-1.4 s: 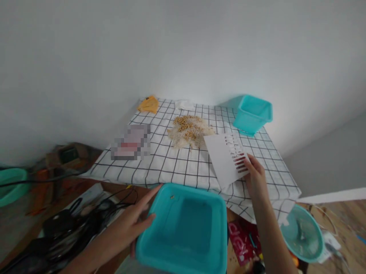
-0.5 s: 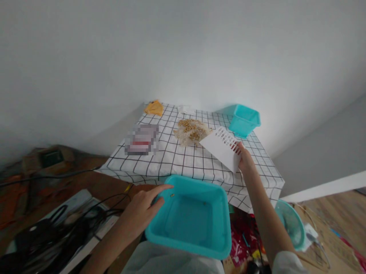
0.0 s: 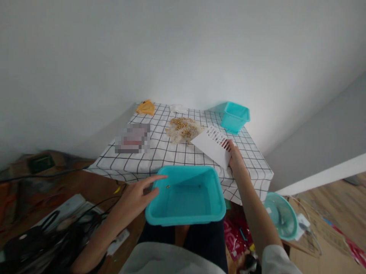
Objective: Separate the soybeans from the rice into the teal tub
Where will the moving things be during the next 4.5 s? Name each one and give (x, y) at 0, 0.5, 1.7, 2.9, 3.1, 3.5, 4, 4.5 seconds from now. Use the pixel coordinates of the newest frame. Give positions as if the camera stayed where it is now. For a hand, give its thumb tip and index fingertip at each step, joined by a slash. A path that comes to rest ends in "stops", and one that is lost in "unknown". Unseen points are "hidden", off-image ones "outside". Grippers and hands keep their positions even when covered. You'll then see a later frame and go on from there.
teal plastic tub: (186, 196) (186, 191) (185, 192) (177, 191) (177, 193) (180, 190) (181, 193) hidden
white slotted plastic scraper: (214, 146) (217, 146) (218, 145) (217, 147) (217, 147) (216, 148) (216, 146) (209, 133)
left hand: (159, 186)/(167, 177) (156, 180)/(164, 174) (156, 176)/(158, 184) (144, 172)/(155, 177) (145, 172)/(153, 180) (147, 158)/(152, 176) (151, 159)/(153, 178) unknown
right hand: (230, 138)/(225, 142) (230, 143)/(226, 142) (230, 142)/(226, 142) (229, 143)/(225, 142) (228, 143)/(225, 142) (229, 143)/(225, 142) (228, 142)/(224, 142) (225, 124)/(222, 126)

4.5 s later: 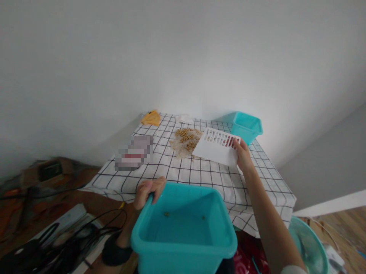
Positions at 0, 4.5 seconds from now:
white slotted plastic scraper: (217, 147) (209, 149)
right hand: (236, 138)/(232, 139) (224, 146)/(222, 146)

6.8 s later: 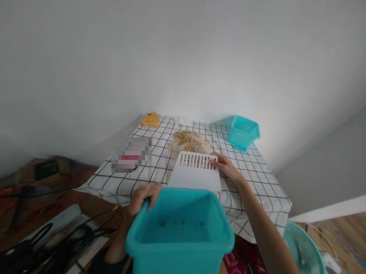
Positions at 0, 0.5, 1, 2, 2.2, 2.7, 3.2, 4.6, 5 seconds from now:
teal plastic tub: (180, 231) (181, 227) (183, 223) (180, 214) stops
white slotted plastic scraper: (196, 172) (206, 154) (218, 147) (215, 137) (214, 141) (212, 142) (212, 143) (210, 146) (199, 156)
right hand: (210, 161)/(209, 163) (221, 150)/(220, 153) (231, 148)/(232, 152) (230, 132)/(229, 134) (229, 134)/(228, 138) (226, 135)/(225, 139) (226, 135)/(226, 141) (223, 137)/(223, 140) (210, 145)/(210, 146)

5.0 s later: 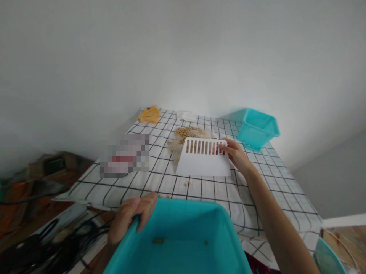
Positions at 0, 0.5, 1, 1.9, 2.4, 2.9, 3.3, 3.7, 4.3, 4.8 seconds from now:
teal plastic tub: (180, 241) (172, 242) (172, 241) (180, 252) (176, 255) (174, 250) (180, 239) (180, 237) (183, 237) (187, 238)
white slotted plastic scraper: (204, 158) (197, 165) (188, 178) (193, 164) (189, 180) (198, 153) (211, 138) (211, 141) (209, 156) (229, 146)
left hand: (140, 196)/(135, 234) (133, 193)/(128, 232) (131, 194)/(127, 232) (126, 207)/(119, 258) (115, 221)/(113, 272) (117, 203)/(117, 250) (136, 183)/(136, 221) (139, 190)/(138, 228) (140, 194)/(141, 231) (144, 195)/(143, 233)
right hand: (218, 146)/(218, 146) (211, 153)/(212, 157) (206, 162)/(204, 166) (214, 153)/(212, 158) (208, 168)/(206, 168) (216, 146)/(214, 148) (231, 135)/(227, 137) (236, 133)/(233, 138) (227, 137)/(225, 143) (249, 133)/(249, 139)

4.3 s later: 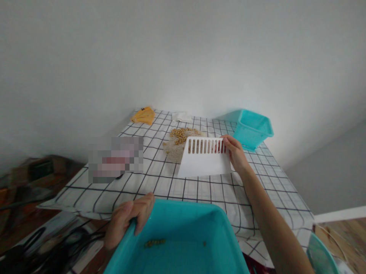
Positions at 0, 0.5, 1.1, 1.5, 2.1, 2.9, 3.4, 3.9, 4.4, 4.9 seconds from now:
white slotted plastic scraper: (205, 158) (225, 147) (223, 153) (214, 161) (206, 177) (201, 179) (211, 146) (221, 150) stops
right hand: (223, 138)/(221, 144) (244, 133)/(244, 140) (238, 137)/(238, 141) (226, 142)/(228, 147) (218, 156)/(219, 162) (217, 164)/(217, 168) (231, 138)/(229, 142) (238, 134)/(238, 145) stops

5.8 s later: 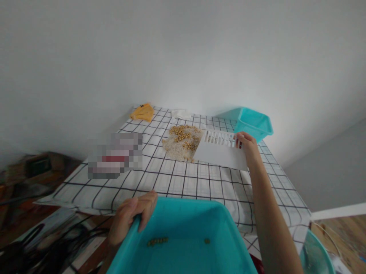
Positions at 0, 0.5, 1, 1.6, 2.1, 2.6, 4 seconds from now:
white slotted plastic scraper: (220, 149) (219, 151) (202, 178) (204, 153) (218, 143) (216, 148) (214, 146)
right hand: (237, 136)/(237, 142) (234, 136)/(234, 142) (212, 162)/(216, 166) (224, 143)/(224, 149) (236, 133)/(235, 139) (234, 135)/(233, 142) (232, 133)/(231, 141)

